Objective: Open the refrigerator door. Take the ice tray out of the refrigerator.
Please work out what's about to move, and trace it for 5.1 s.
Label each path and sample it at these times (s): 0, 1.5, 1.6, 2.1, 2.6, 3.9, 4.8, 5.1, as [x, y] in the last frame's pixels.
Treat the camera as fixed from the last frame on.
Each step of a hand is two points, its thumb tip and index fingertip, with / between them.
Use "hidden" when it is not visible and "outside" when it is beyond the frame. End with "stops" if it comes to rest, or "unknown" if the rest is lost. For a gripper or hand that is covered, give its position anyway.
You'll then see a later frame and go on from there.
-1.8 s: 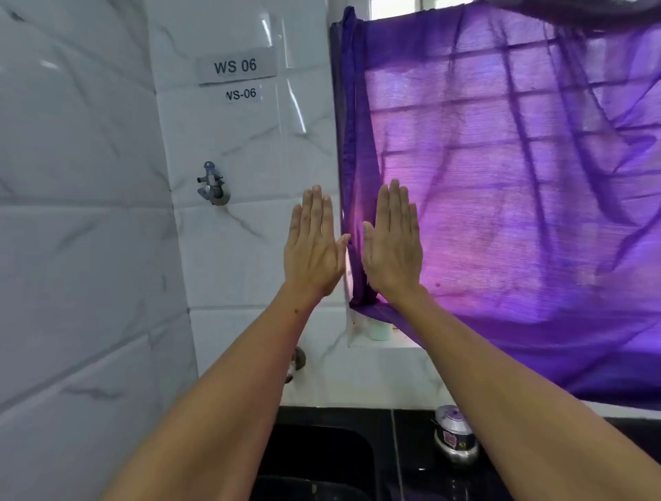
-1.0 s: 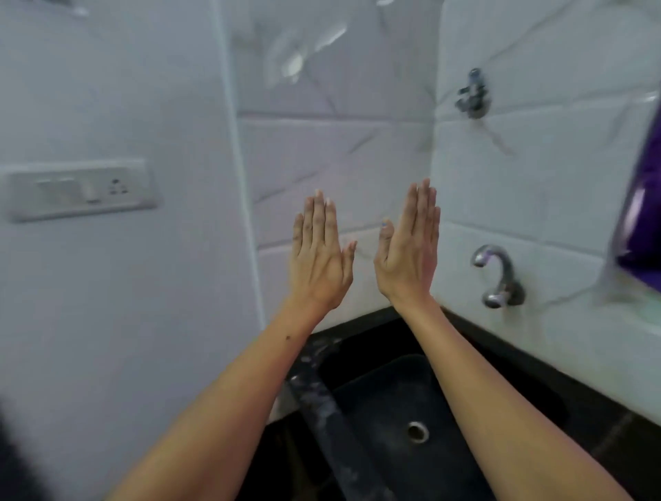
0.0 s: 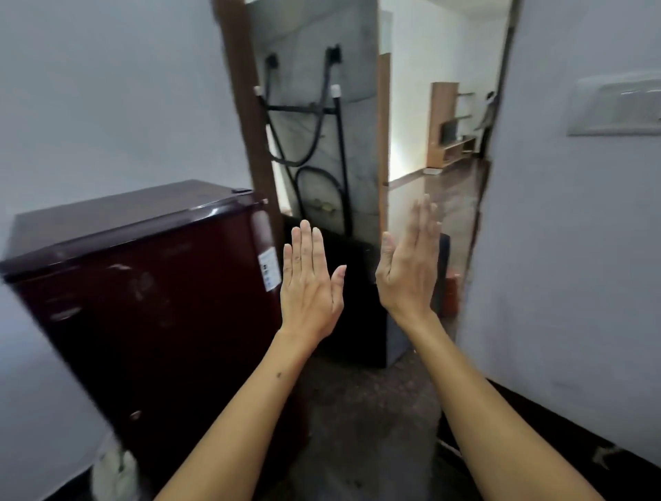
maroon refrigerator door: [170, 341] [210, 307] [210, 305] [212, 309] [221, 315] [279, 328] [309, 280] [309, 280]
left hand: [340, 264]/[313, 230] [37, 287]/outside [44, 269]/[7, 249] [56, 263]/[30, 249] [58, 266]/[28, 251] [330, 279]/[299, 259] [339, 288]/[323, 270] [343, 284]/[331, 264]
right hand: [391, 232]/[417, 201] [46, 328]/[71, 328] [50, 332]/[65, 332] [57, 337]/[63, 337] [62, 345]/[69, 345] [336, 327]/[337, 323] [373, 278]/[370, 254] [357, 285]/[363, 268]

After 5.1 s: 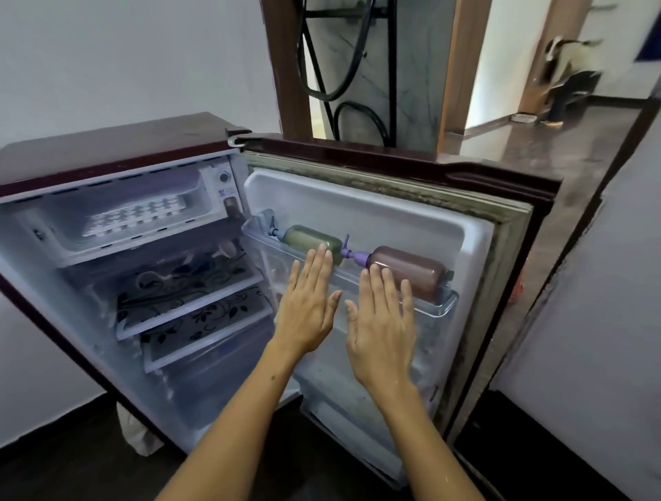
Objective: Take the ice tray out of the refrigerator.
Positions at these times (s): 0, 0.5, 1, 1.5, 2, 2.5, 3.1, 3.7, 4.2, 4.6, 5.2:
white ice tray: [134, 215] [134, 215] [134, 215] [134, 215] [134, 215] [137, 213] [141, 217] [135, 212] [169, 263] [193, 296] [285, 330]
left hand: [338, 287]/[327, 253] [372, 274]/[362, 241] [377, 272]/[367, 240] [255, 261]/[240, 248] [119, 262]/[109, 263] [84, 214]/[90, 221] [94, 222]/[96, 222] [78, 233]/[68, 224] [104, 298]/[96, 293] [117, 342]/[111, 334] [210, 336]/[208, 324]
right hand: [352, 298]/[369, 270] [402, 263]/[411, 241] [405, 263]/[419, 242] [341, 237]/[363, 226] [177, 218]/[189, 215] [170, 194]/[182, 199] [170, 195]/[173, 201] [186, 204]/[185, 194] [221, 246]/[223, 231] [255, 286]/[259, 263] [349, 363]/[371, 337]

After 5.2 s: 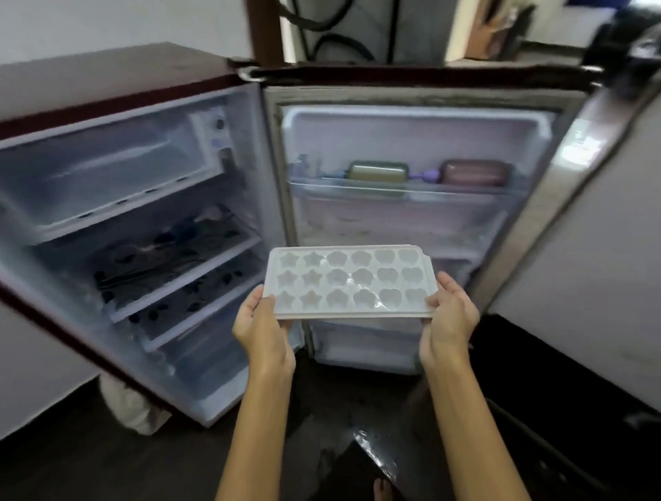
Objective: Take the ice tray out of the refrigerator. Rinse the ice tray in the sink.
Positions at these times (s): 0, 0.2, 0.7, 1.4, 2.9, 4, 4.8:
white ice tray: [349, 281] [442, 307] outside hidden hidden hidden hidden
left hand: [276, 297]/[270, 285] [358, 300]/[351, 286] outside outside unknown
right hand: [426, 302]/[436, 277] [526, 358]/[539, 327] outside unknown

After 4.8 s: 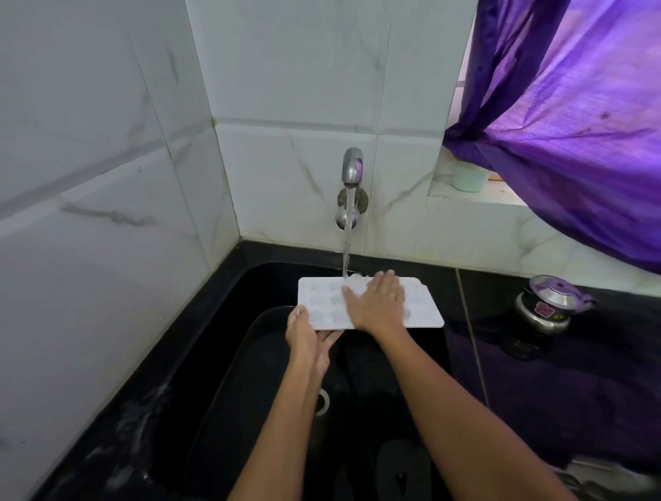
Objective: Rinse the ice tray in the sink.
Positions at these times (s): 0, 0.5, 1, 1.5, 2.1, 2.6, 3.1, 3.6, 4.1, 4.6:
white ice tray: [368, 303] [359, 301] [348, 303] [349, 318] [356, 317] [374, 300] [350, 307] [342, 307] [344, 326] [362, 319]
left hand: [305, 307]/[313, 302] [297, 311]/[303, 306] [287, 311]/[293, 306] [285, 326]/[293, 320] [309, 324]/[325, 325] [309, 306]/[331, 295] [295, 307]/[302, 292] [287, 309]/[292, 294] [271, 311]/[303, 329] [297, 315]/[309, 313]
right hand: [345, 289]/[380, 271] [351, 290]/[386, 272] [355, 292]/[386, 274] [342, 312]/[371, 287] [374, 317]/[392, 310] [309, 299]/[308, 280] [365, 284]/[392, 272] [344, 296]/[361, 274] [380, 326]/[381, 309] [404, 291]/[426, 305]

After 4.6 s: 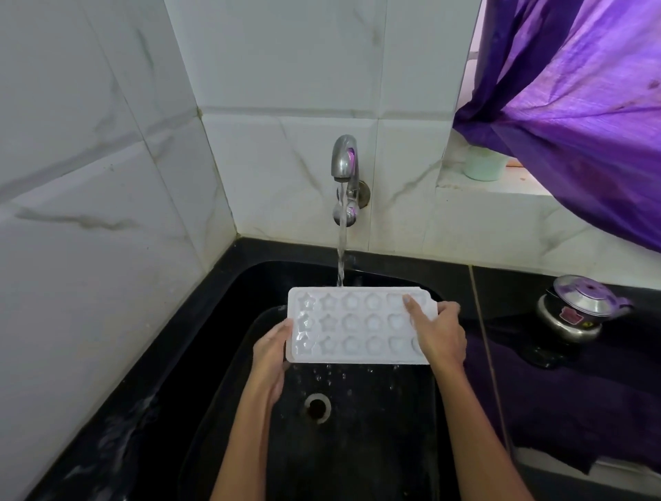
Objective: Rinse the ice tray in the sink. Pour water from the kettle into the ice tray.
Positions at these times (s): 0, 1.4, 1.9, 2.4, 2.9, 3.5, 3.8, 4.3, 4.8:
white ice tray: [362, 325] [363, 313] [319, 317] [281, 318] [301, 314] [318, 318] [320, 316] [321, 348] [344, 387]
left hand: [291, 322]/[304, 319] [298, 300]/[308, 306] [254, 312]/[259, 315] [215, 322]/[223, 327] [232, 317]/[248, 315] [249, 317]/[263, 316] [247, 317]/[261, 316] [237, 348]/[258, 345] [241, 401]/[287, 381]
right hand: [408, 295]/[434, 310] [428, 302]/[434, 300] [382, 295]/[390, 291] [343, 287]/[351, 283] [341, 252]/[363, 243] [339, 200]/[334, 220] [344, 209]/[340, 229] [395, 308]/[381, 332] [434, 341]/[417, 364]

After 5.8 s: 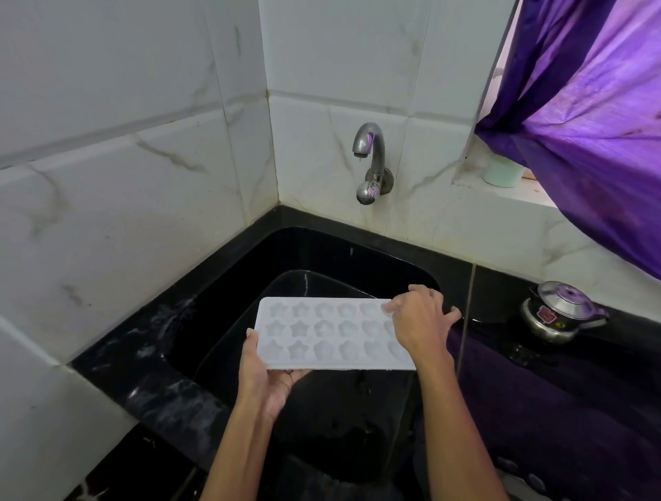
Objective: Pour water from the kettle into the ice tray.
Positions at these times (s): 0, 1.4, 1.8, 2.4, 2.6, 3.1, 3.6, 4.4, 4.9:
left hand: [253, 327]/[288, 325] [253, 329]/[285, 325] [253, 334]/[284, 329] [255, 340]/[286, 333] [254, 343]/[286, 335] [253, 343]/[284, 335] [258, 341]/[290, 334] stops
right hand: [401, 314]/[387, 315] [401, 314]/[383, 318] [402, 316]/[384, 318] [404, 326]/[384, 318] [406, 325]/[386, 320] [397, 325]/[382, 315] [396, 324]/[368, 313] [388, 324]/[374, 327] [390, 331]/[371, 329]

